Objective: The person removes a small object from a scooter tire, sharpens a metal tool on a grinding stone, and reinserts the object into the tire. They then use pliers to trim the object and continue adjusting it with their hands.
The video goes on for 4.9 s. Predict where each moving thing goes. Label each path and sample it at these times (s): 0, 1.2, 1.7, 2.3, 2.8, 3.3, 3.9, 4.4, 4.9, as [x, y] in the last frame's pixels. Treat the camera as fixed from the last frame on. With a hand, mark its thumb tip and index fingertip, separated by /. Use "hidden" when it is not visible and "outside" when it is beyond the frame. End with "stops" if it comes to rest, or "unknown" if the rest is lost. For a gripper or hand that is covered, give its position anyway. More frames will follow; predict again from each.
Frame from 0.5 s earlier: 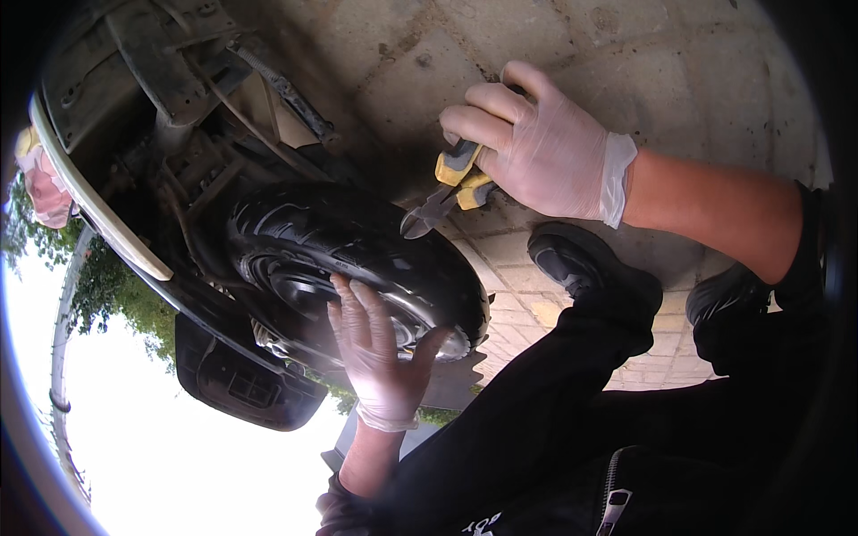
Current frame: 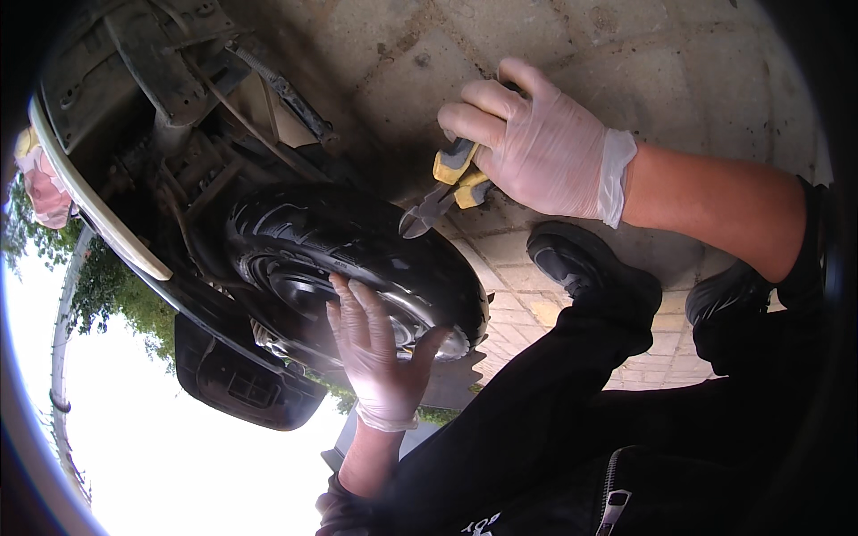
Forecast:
yellow-handled cutting pliers: [449, 189] [460, 192] [475, 195] [602, 385] hidden [45, 230] [40, 147] [547, 231] hidden
left hand: [444, 330]/[359, 276] [448, 330]/[361, 275] [448, 325]/[357, 268] [446, 313]/[370, 260] outside outside outside [371, 412]/[345, 404] [326, 433]/[321, 416]
right hand: [496, 166]/[497, 152] [507, 182]/[508, 166] [515, 176]/[518, 161] [575, 288]/[537, 229] [51, 151]/[93, 65] [81, 92]/[92, 57] outside [489, 97]/[503, 96] outside

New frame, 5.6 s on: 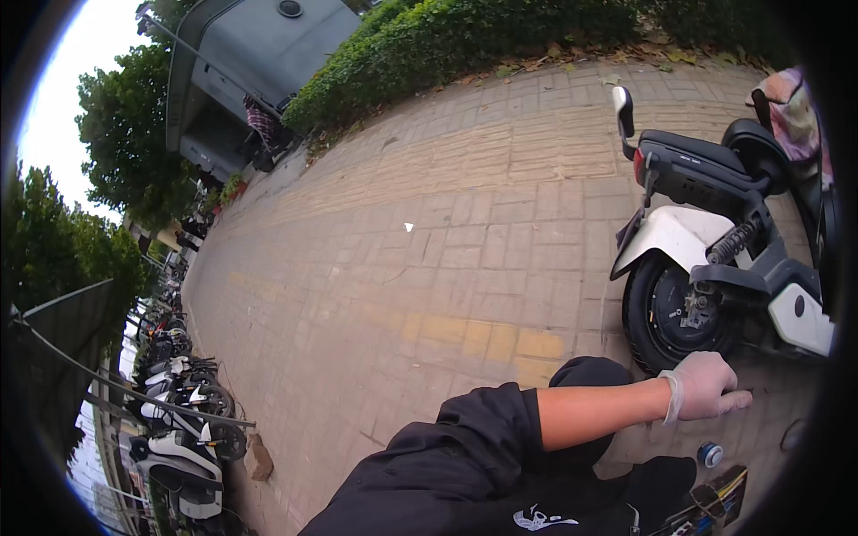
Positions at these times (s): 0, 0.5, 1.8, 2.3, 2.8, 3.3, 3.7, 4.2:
wooden-handled awl: hidden hidden hidden [669, 426] [664, 383] [681, 394] [678, 385] [680, 386]
left hand: [739, 397]/[709, 400] [743, 437]/[721, 454] [694, 380]/[699, 363] [669, 354]/[710, 350] stops
right hand: [685, 514]/[681, 517] [739, 453]/[747, 449] [710, 529]/[708, 532] [663, 435]/[672, 423] [666, 385]/[666, 377] [677, 398]/[682, 392] [674, 387]/[681, 385] [678, 389]/[682, 383]

